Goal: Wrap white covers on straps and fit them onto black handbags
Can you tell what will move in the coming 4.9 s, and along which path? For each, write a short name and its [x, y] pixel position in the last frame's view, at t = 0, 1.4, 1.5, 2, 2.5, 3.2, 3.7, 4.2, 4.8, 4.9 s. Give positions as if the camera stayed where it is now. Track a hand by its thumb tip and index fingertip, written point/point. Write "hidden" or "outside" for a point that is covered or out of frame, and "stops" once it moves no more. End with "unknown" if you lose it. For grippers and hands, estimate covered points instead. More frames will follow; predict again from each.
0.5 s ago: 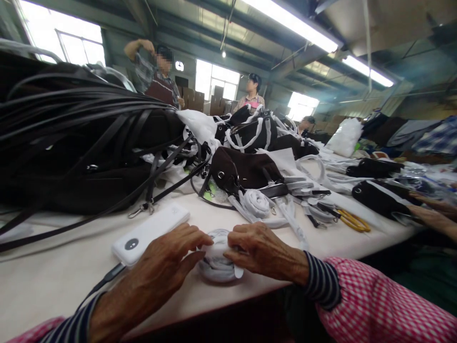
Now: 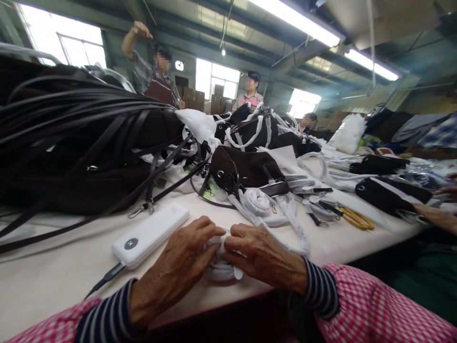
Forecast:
left hand: [216, 242]/[227, 240] [205, 264]/[213, 270] [204, 271]/[211, 281] [209, 282]/[219, 258] [187, 274]/[216, 261] [197, 269]/[223, 260] [200, 264]/[223, 259] [209, 267]/[225, 259] [212, 268]/[221, 265] [210, 270]/[222, 264]
right hand: [224, 254]/[231, 256] [230, 254]/[235, 252] [230, 254]/[233, 253] [230, 253]/[234, 255] [232, 250]/[236, 251] [230, 250]/[234, 253] [226, 251]/[227, 254] [230, 254]/[233, 258] [225, 258]/[227, 259] [223, 260]/[228, 262]

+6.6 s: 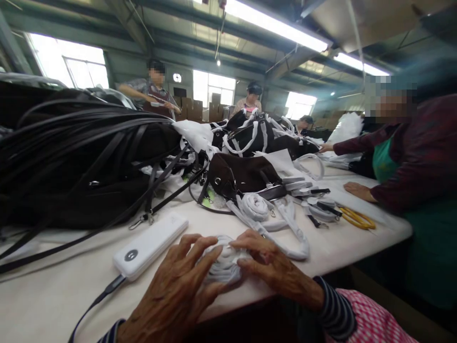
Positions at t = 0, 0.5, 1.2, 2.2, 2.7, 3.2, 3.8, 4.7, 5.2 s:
coiled strap in white cover: [224, 260] [231, 259] [234, 259] [210, 232] [210, 237] [211, 236] [211, 239] [212, 230] [210, 241]
left hand: [218, 280]/[226, 253] [236, 282]/[235, 255] [231, 277]/[233, 249] [215, 218]/[218, 219] [216, 221]/[215, 231] [221, 243]/[218, 225] [219, 246]/[222, 228] [216, 241]/[222, 224] [219, 245]/[222, 229]
right hand: [237, 265]/[228, 249] [238, 265]/[229, 252] [242, 266]/[237, 247] [217, 227]/[214, 220] [218, 234]/[210, 223] [218, 230]/[217, 223] [223, 239]/[213, 222] [219, 244]/[207, 227] [222, 245]/[218, 227]

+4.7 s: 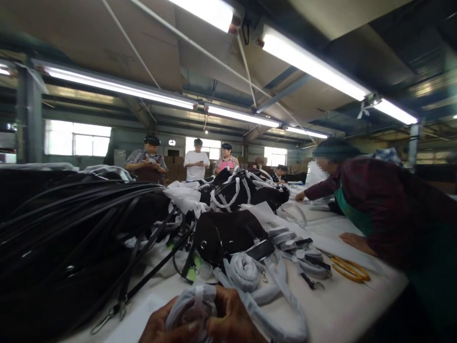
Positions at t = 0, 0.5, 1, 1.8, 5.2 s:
coiled strap in white cover: [195, 313] [192, 330] [195, 339] [188, 330] [283, 229]
left hand: [199, 327]/[207, 302] [202, 333]/[206, 309] outside/[209, 323] outside/[195, 323] unknown
right hand: [201, 332]/[190, 309] [206, 334]/[202, 307] outside/[207, 328] outside/[203, 317] [287, 237]/[287, 233]

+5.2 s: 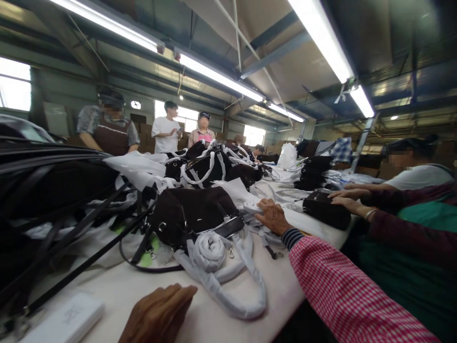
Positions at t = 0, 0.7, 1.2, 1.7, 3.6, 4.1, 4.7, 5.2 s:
coiled strap in white cover: [209, 251] [205, 251] [208, 256] [196, 279] hidden [244, 240] stops
black handbag with white-wrapped handles: [196, 216] [188, 220] [181, 223] [115, 281] [101, 298] [112, 289] [117, 300] [138, 285]
right hand: [256, 215]/[257, 211] [195, 279]/[198, 257] [208, 275]/[210, 254] [184, 326]/[190, 261] [159, 242]/[155, 227] [148, 315]/[148, 315] [197, 291]/[195, 296] [169, 318]/[163, 324]

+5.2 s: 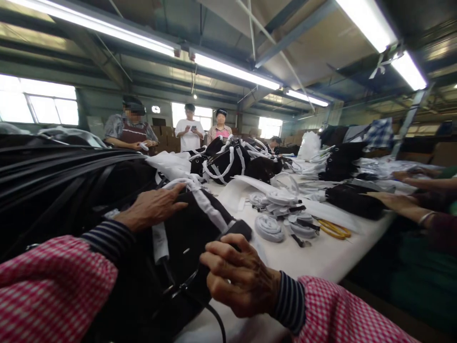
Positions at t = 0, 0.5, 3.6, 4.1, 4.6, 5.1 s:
black handbag with white-wrapped handles: [186, 257] [188, 253] hidden hidden [142, 260] [141, 277]
small green tag: hidden hidden hidden [216, 233] [220, 230] [227, 224]
left hand: [184, 203]/[184, 188] [194, 240]/[214, 244] unknown
right hand: [219, 279]/[214, 283] [253, 265]/[253, 273] [180, 240]/[186, 233] [217, 238]/[216, 237] unknown

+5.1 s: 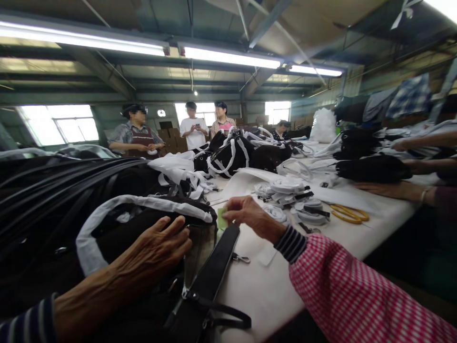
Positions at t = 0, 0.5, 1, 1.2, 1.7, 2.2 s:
small green tag: [223, 218] [203, 250] [202, 258] [202, 260] [206, 238] [203, 239]
left hand: [177, 245]/[186, 247] [176, 243]/[174, 253] [183, 238]/[185, 235] [186, 237]/[188, 237] unknown
right hand: [223, 217]/[224, 215] [204, 249]/[204, 247] [198, 256]/[204, 256] [198, 255]/[205, 255] [203, 233]/[206, 236] [203, 232]/[203, 238]

